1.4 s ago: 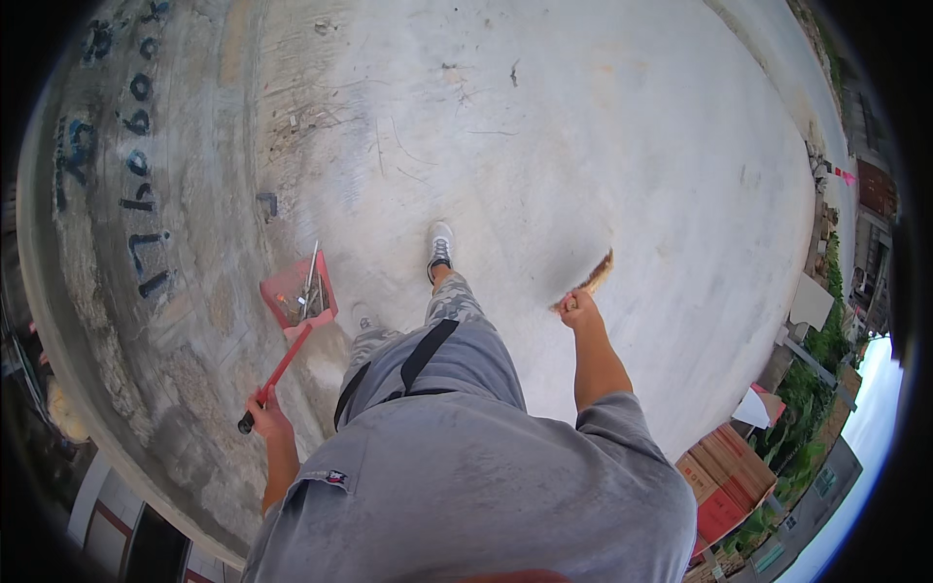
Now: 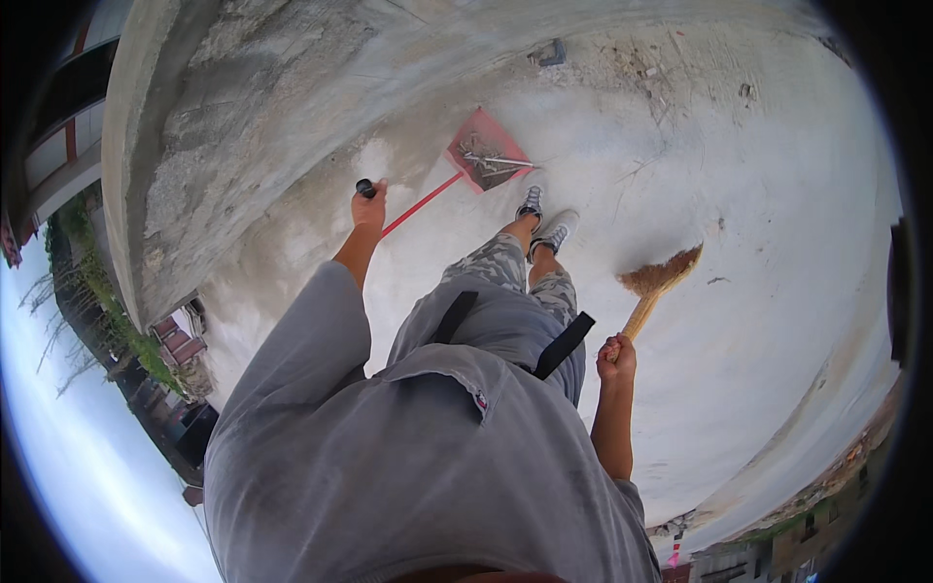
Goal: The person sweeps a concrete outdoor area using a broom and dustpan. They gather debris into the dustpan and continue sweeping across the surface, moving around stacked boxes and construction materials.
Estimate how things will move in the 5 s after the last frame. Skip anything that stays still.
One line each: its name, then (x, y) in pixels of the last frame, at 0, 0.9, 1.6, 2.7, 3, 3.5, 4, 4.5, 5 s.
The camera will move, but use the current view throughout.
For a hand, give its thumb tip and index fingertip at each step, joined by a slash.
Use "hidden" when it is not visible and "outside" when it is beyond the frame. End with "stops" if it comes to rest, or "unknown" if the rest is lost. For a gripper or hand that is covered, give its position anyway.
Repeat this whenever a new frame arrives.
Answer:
red long-handled dustpan: (485, 154) (441, 172) (430, 162) (445, 161) stops
straw hand broom: (653, 287) (638, 131) (625, 272) (630, 281) (632, 284) (634, 284) (629, 268) (560, 146) (592, 200)
left hand: (383, 181)/(381, 192) (361, 223)/(365, 227) (385, 204)/(379, 198) (399, 208)/(388, 203) (407, 211)/(394, 207) stops
right hand: (616, 336)/(619, 339) (648, 261)/(649, 264) (621, 340)/(623, 343) (622, 350)/(621, 354) (622, 352)/(622, 355) (622, 355)/(622, 357) (599, 350)/(601, 354) (567, 284)/(572, 282) (571, 320)/(574, 320)

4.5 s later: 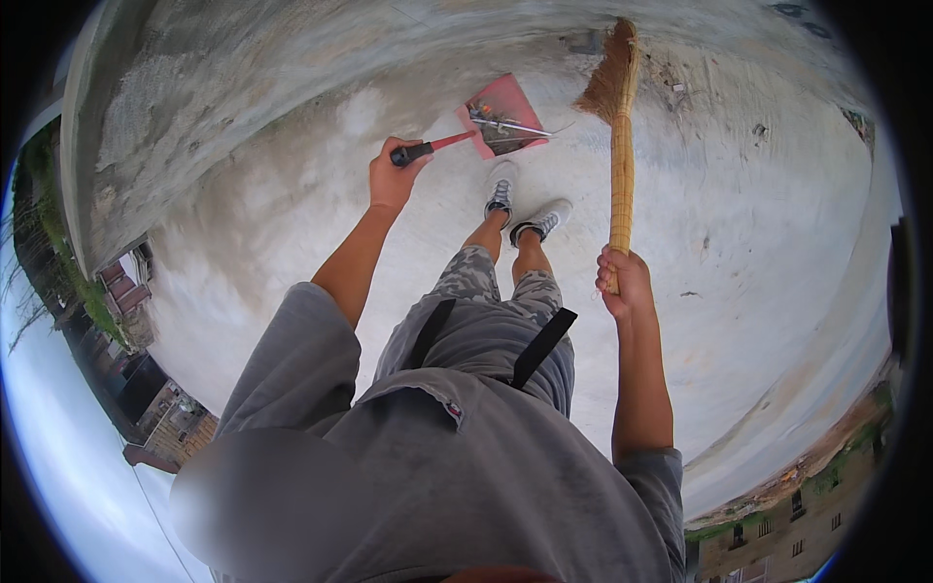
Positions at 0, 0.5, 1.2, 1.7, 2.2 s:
straw hand broom: (620, 124) (633, 178) (612, 142) (623, 162) (630, 163)
right hand: (607, 251)/(608, 252) (603, 291)/(603, 291) (590, 282)/(593, 282) (593, 291)/(596, 293) (597, 290)/(600, 291)

